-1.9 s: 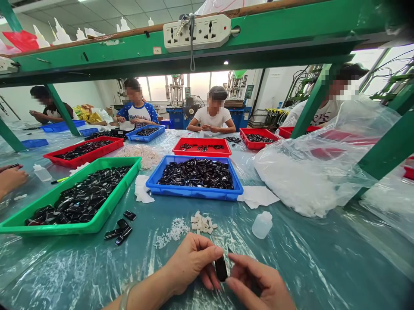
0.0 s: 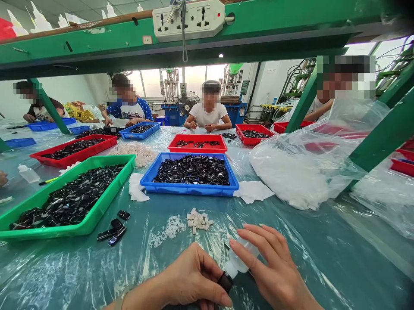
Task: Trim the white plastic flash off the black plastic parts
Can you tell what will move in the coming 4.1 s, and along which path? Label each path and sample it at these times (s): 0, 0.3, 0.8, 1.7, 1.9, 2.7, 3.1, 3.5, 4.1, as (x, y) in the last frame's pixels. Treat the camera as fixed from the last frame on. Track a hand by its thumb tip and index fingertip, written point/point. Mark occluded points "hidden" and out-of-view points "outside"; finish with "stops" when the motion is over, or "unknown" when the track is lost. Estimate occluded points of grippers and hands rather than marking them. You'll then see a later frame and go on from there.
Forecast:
small translucent squeeze bottle: (241, 256) (242, 257) (242, 257) (243, 257) (241, 257) (242, 256) (243, 256) (242, 254) (250, 226)
glossy black plastic part: (224, 282) (224, 281) (225, 282) (225, 283) (226, 284) (227, 284) (227, 284) (226, 280) (222, 266)
left hand: (235, 305)/(218, 300) (234, 301)/(216, 296) (235, 304)/(216, 299) (235, 303)/(211, 298) (236, 307)/(210, 300) (236, 309)/(210, 299) (237, 309)/(212, 300) (235, 305)/(213, 296) (232, 287)/(225, 281)
right hand: (254, 251)/(232, 246) (255, 250)/(234, 248) (255, 252)/(233, 248) (256, 249)/(234, 248) (255, 250)/(233, 247) (256, 250)/(234, 246) (252, 249)/(234, 246) (256, 245)/(235, 243) (244, 230)/(244, 218)

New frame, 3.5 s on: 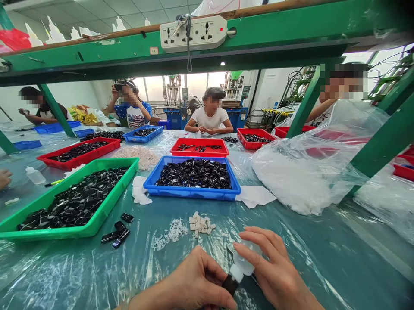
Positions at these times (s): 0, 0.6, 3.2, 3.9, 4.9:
small translucent squeeze bottle: (245, 258) (253, 231) stops
glossy black plastic part: (230, 284) (225, 270) hidden (224, 276) (220, 273)
left hand: (239, 309)/(217, 300) (235, 291)/(229, 285) unknown
right hand: (259, 250)/(238, 247) (246, 234)/(246, 223) (218, 228)/(209, 229) (229, 253)/(225, 255) unknown

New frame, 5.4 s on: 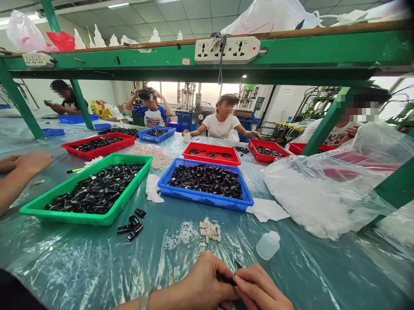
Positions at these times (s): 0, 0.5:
left hand: (244, 295)/(239, 299) (239, 301)/(239, 290)

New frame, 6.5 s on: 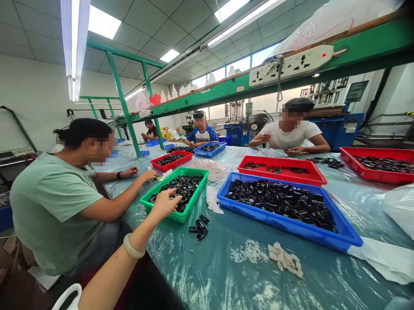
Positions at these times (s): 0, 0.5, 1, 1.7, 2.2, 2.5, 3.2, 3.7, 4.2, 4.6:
glossy black plastic part: (202, 234) (239, 254) (316, 293) outside outside outside outside outside outside outside
left hand: (181, 196)/(179, 191) (199, 234)/(203, 237) (323, 297)/(326, 306) outside outside outside outside outside outside outside

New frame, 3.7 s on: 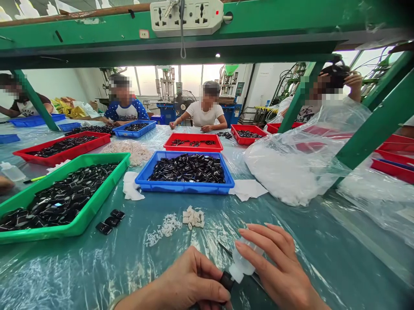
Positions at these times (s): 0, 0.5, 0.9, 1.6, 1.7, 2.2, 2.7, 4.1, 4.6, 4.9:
small translucent squeeze bottle: (246, 257) (243, 256) (245, 258) (244, 240) (252, 229) (254, 226) (248, 229) stops
glossy black plastic part: (226, 282) (227, 282) (226, 281) (221, 269) (218, 260) (210, 248) (215, 263) (215, 275) (213, 275) (217, 277)
left hand: (230, 295)/(233, 303) (231, 295)/(232, 304) (230, 295)/(231, 302) (230, 286)/(230, 285) (229, 278)/(227, 273) (219, 260)/(218, 252) (222, 279)/(216, 275) (221, 293)/(225, 289) (222, 291)/(226, 290) (224, 294)/(223, 292)
right hand: (256, 252)/(237, 248) (256, 251)/(236, 247) (242, 268)/(236, 244) (254, 239)/(241, 226) (248, 232)/(247, 221) (250, 224)/(263, 208) (224, 235)/(217, 233) (227, 279)/(215, 272) (228, 281)/(214, 274) unknown

